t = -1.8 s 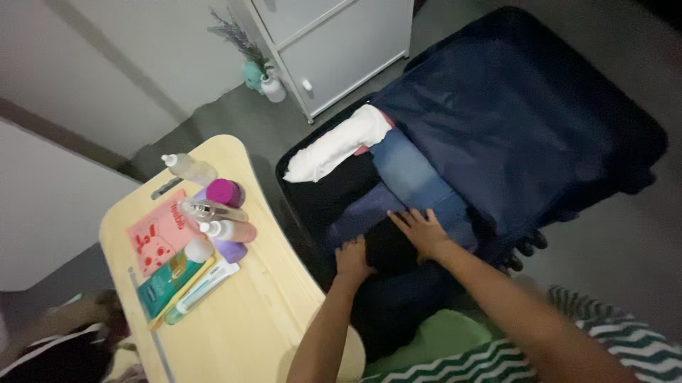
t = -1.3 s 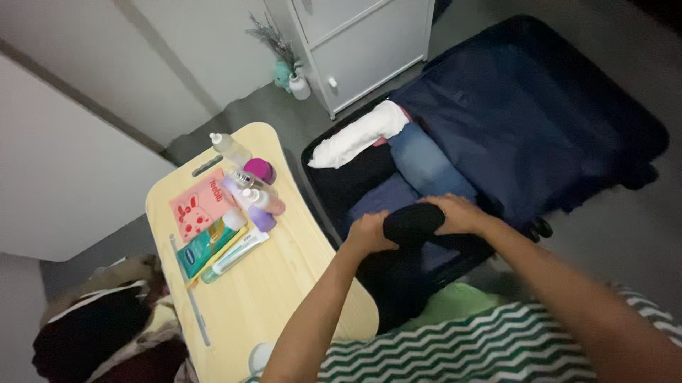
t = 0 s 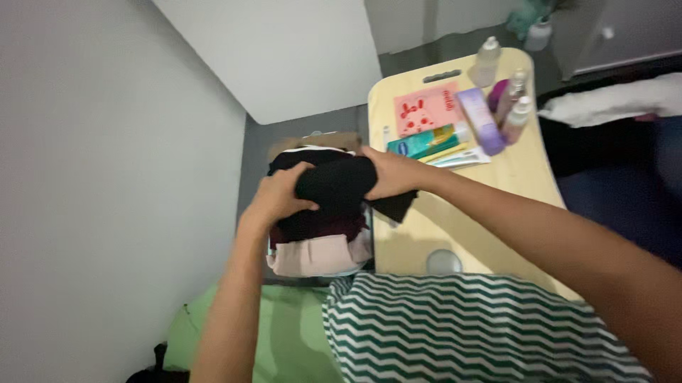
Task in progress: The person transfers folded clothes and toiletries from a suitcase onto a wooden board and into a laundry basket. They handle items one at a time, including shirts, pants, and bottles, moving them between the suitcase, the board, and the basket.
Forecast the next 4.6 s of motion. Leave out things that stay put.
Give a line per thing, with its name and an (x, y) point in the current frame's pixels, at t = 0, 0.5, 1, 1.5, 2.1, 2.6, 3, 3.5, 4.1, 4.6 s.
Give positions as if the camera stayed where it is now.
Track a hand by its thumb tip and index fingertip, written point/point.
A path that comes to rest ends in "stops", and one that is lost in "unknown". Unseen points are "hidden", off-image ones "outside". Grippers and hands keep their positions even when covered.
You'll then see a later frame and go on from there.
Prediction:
small rolled black garment: (339, 183) (312, 198) (325, 216) stops
folded blue jeans: outside outside outside (681, 193) (657, 223) (654, 226) (481, 209) (311, 189) (300, 190) (266, 182)
left hand: (313, 208)/(309, 169) (296, 223)/(289, 190) (432, 224)/(449, 192) (653, 199)/(622, 188) (664, 216)/(598, 208) (613, 185)/(601, 194) (428, 190)/(428, 187) (268, 194)/(247, 211) (273, 196)/(232, 212) (469, 174)/(471, 165)
right hand: (367, 199)/(360, 162) (336, 211)/(321, 187) (536, 176)/(529, 162) outside (653, 251)/outside outside (547, 236)/(526, 190) (359, 177)/(353, 156) (332, 171)/(328, 153) (596, 185)/(590, 176)

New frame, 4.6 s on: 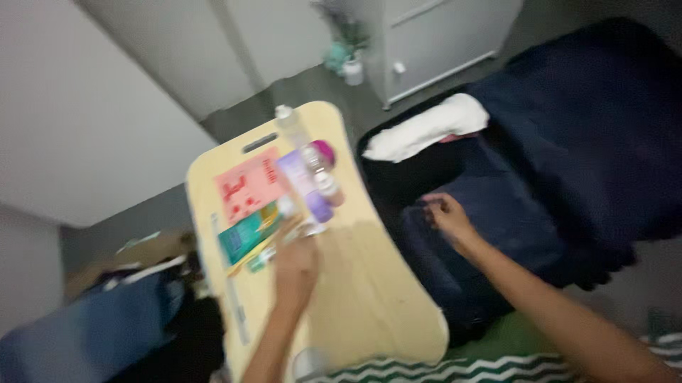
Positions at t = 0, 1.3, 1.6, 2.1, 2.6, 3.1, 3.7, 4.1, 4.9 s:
large folded black garment: (416, 176) (480, 240) (450, 239) (195, 313) (173, 308) (144, 329) (122, 314) stops
folded white garment: (426, 128) (426, 128) (426, 128) (426, 128) (426, 128) (426, 128) (426, 128) (432, 137) (461, 187)
folded pink garment: (450, 138) (450, 138) (450, 138) (450, 138) (450, 138) (450, 138) (450, 138) (450, 138) (481, 138)
left hand: (309, 244)/(308, 234) (473, 261)/(408, 230) (414, 283)/(404, 260) outside (70, 349)/(71, 345) (81, 336)/(53, 318) (375, 198)/(378, 181) (416, 171)/(409, 135) (446, 217)/(436, 200)
right hand: (428, 203)/(422, 196) (509, 212)/(504, 217) (501, 215)/(497, 205) (225, 293)/(228, 253) (165, 296)/(163, 265) (162, 304)/(158, 268) (470, 183)/(463, 181) (474, 144)/(463, 151) (493, 155)/(469, 160)

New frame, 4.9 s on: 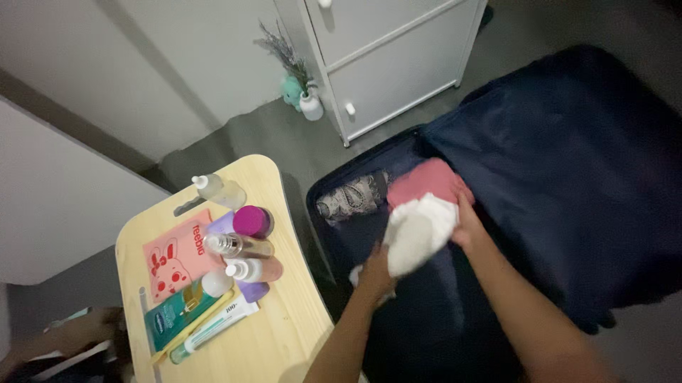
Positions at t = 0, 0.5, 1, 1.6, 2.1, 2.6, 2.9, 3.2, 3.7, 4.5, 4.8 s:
folded white garment: (413, 236) (400, 343) outside outside outside outside stops
folded pink garment: (428, 185) (487, 266) outside outside outside outside outside outside outside outside outside
grey paisley cloth: (353, 197) (353, 197) (353, 197) (353, 197) (353, 197) (353, 197) (353, 197) (353, 197) (348, 192) outside outside
left hand: (399, 270)/(388, 248) outside/(373, 334) outside outside outside outside/(156, 375) outside/(159, 376) outside/(163, 375) outside/(166, 374) outside outside/(178, 364)
right hand: (454, 188)/(430, 192) (528, 214)/(474, 200) outside/(350, 338) outside/(249, 358) (176, 372)/(215, 326) (202, 376)/(207, 348) (343, 250)/(336, 247) (363, 189)/(361, 195) (364, 178)/(361, 177) (248, 369)/(252, 351) (248, 372)/(255, 347)

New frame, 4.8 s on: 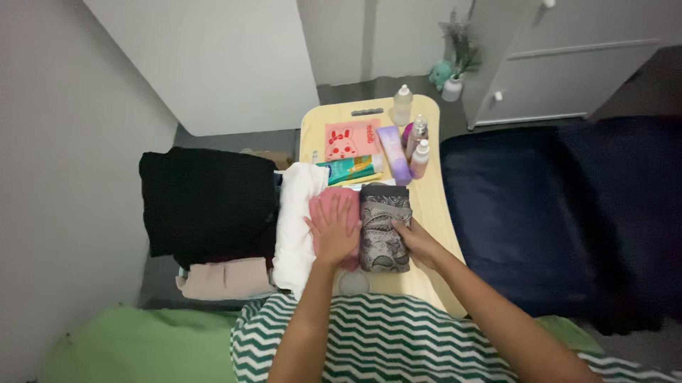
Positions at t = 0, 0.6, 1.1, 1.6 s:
left hand: (359, 225)/(347, 199) (431, 280)/(422, 234) (444, 313)/(441, 262) (457, 317)/(455, 265)
right hand: (394, 221)/(392, 216) (438, 282)/(447, 242) (448, 301)/(457, 258) (482, 308)/(487, 262)

